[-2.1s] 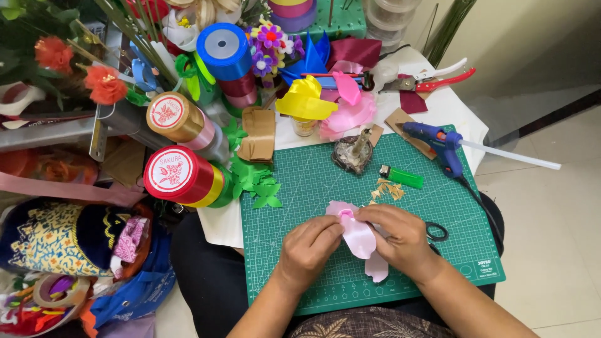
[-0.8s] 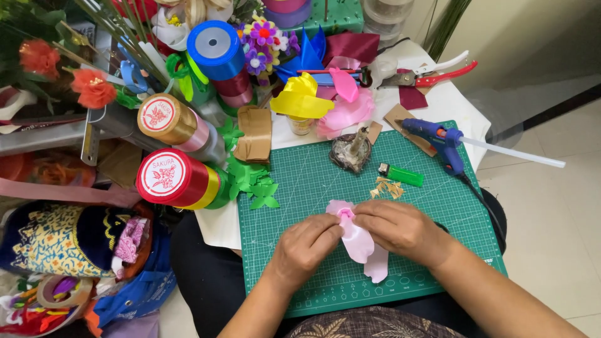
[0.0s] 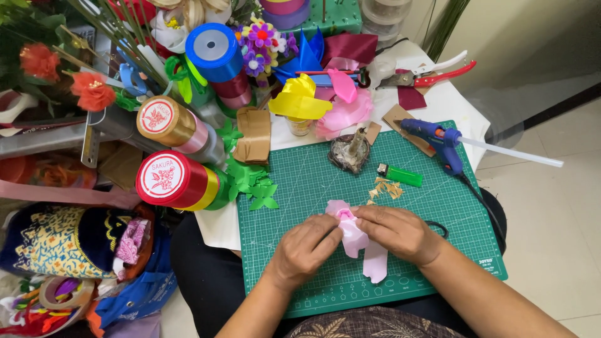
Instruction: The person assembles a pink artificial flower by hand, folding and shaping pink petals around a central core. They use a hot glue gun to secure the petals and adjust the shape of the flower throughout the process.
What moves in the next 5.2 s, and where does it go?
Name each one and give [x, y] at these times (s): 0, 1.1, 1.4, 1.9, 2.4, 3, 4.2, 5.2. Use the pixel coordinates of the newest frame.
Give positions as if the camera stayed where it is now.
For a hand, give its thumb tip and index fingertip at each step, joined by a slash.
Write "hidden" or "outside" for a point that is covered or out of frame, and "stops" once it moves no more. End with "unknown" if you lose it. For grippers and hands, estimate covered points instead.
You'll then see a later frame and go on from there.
left hand: [335, 233]/[340, 230] [343, 240]/[340, 232] [349, 227]/[342, 223] [349, 226]/[344, 221] [348, 228]/[344, 223] [346, 226]/[341, 224] [347, 230]/[340, 218] [344, 229]/[340, 194]
right hand: [366, 231]/[358, 220] [362, 229]/[357, 223] [361, 231]/[356, 222] [367, 217]/[361, 216] [354, 215]/[356, 223] [351, 211]/[356, 218] [348, 223]/[359, 224] [345, 229]/[348, 222]

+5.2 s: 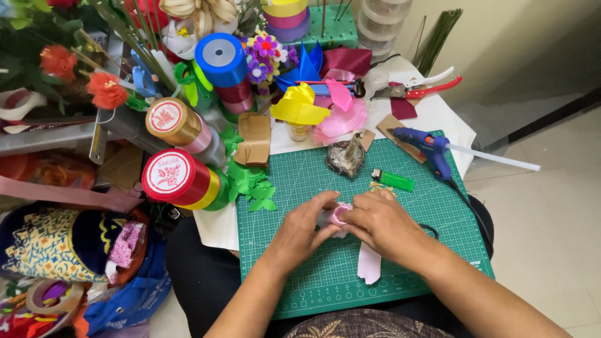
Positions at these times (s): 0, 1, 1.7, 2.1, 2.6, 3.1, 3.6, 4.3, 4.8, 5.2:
pink ribbon flower: [339, 217] [342, 218] [323, 220] [329, 233] [313, 222] [302, 227] [325, 240] [330, 239] [342, 246] [345, 251]
clear plastic bottle top with blue neck: [328, 219] hidden [339, 226] [347, 245] [352, 233] [345, 201] stops
left hand: [340, 229]/[337, 194] [364, 231]/[347, 195] [305, 195]/[327, 206] [314, 203]/[338, 216] [319, 209]/[326, 207] [307, 213]/[318, 213] [309, 211]/[334, 216] [319, 217]/[341, 225] [326, 219]/[351, 223] [325, 219]/[347, 232]
right hand: [342, 228]/[344, 222] [363, 216]/[356, 205] [378, 236]/[375, 222] [349, 267]/[347, 254] [372, 267]/[375, 252] [351, 217]/[351, 207] [336, 257]/[334, 242] [325, 285]/[339, 202] [326, 258]/[333, 228] [330, 248]/[336, 234]

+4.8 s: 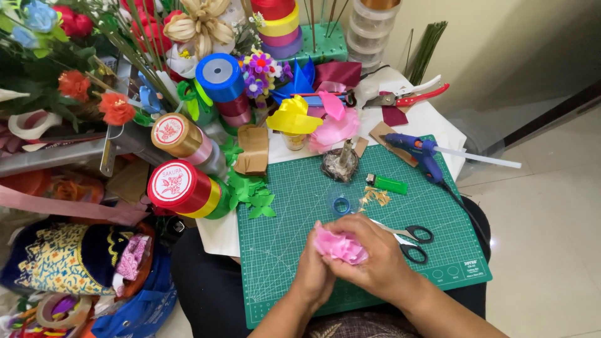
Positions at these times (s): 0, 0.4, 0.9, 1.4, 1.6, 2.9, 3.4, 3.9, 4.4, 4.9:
pink ribbon flower: [340, 246] [344, 251] [343, 237] [356, 232] [356, 235] [360, 306] [363, 312] [356, 286] [359, 274] [355, 275]
left hand: [325, 222]/[349, 225] [324, 222]/[346, 234] [318, 226]/[345, 227] [343, 244]/[340, 213] [339, 249]/[346, 224] [380, 292]/[368, 285] [381, 300]/[373, 284] [382, 307]/[367, 250] [344, 263]/[356, 245] [342, 264]/[351, 244]
right hand: [324, 257]/[330, 228] [327, 247]/[333, 233] [326, 269]/[347, 208] [358, 251]/[367, 224] [365, 247]/[371, 243] outside/[348, 257] outside/[337, 286] [361, 316]/[364, 295] [362, 298]/[362, 287] [366, 292]/[368, 278]

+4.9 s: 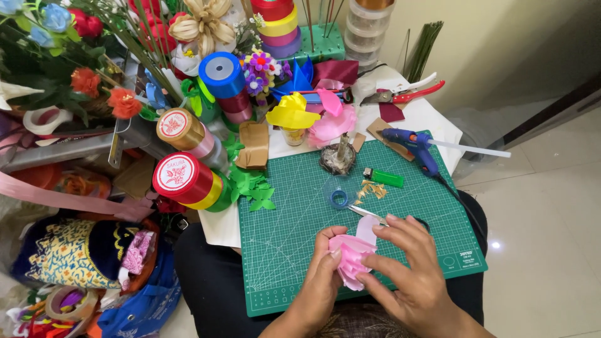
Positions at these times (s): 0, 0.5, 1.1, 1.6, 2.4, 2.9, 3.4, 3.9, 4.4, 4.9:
pink ribbon flower: [350, 260] [350, 255] [348, 267] [354, 268] [342, 250] [336, 253] [342, 249] [337, 255] [336, 264] [339, 267]
left hand: [338, 251]/[347, 233] [338, 253]/[347, 234] [334, 244]/[352, 242] [340, 250]/[354, 245] [332, 248]/[332, 229] [322, 257]/[326, 232] [303, 239]/[334, 221] [314, 236]/[337, 237] [314, 236]/[342, 243] [321, 238]/[342, 247]
right hand: [360, 274]/[361, 261] [350, 268]/[350, 266] [359, 272]/[352, 274] [372, 274]/[357, 275] [354, 254]/[363, 247] [348, 258]/[358, 253] [353, 256]/[352, 243] [335, 280]/[345, 258] [339, 286]/[346, 250] [354, 265]/[354, 253]

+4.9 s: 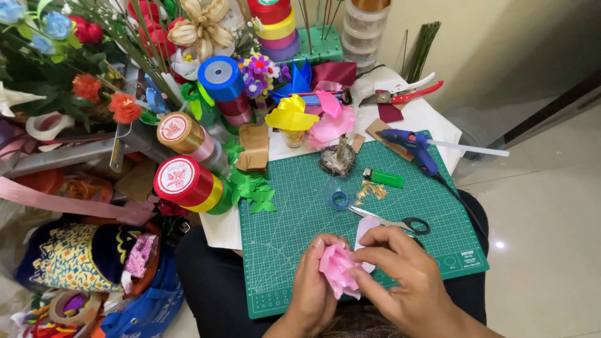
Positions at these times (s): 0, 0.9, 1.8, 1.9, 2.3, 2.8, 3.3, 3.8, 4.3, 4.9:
pink ribbon flower: [339, 269] [344, 269] [339, 265] [338, 263] [337, 261] [328, 248] [326, 238] [335, 230] [343, 234] [346, 244]
left hand: [321, 240]/[341, 248] [325, 242]/[349, 243] [323, 236]/[339, 240] [323, 236]/[339, 237] [321, 235]/[338, 236] [304, 229]/[321, 223] [305, 230]/[326, 215] [313, 226]/[336, 216] [325, 235]/[351, 224] [324, 244]/[341, 250]
right hand: [353, 266]/[352, 254] [354, 262]/[354, 259] [351, 249]/[343, 228] [347, 244]/[342, 230] [342, 242]/[343, 234] [348, 253]/[352, 241] [338, 250]/[340, 239] [349, 233]/[350, 231] [356, 241]/[356, 239] [354, 244]/[346, 214]

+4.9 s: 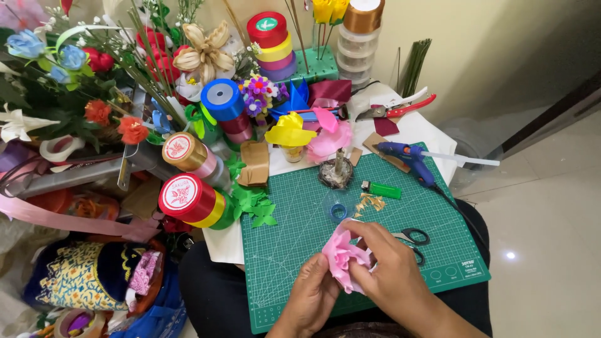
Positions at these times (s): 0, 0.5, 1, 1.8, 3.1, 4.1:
left hand: [323, 256]/[340, 262] [325, 251]/[348, 235] [323, 255]/[340, 255] stops
right hand: [352, 256]/[343, 226] [349, 255]/[340, 248] [353, 253]/[347, 243] [351, 264]/[352, 264] [349, 269]/[360, 265] [350, 265]/[358, 271]

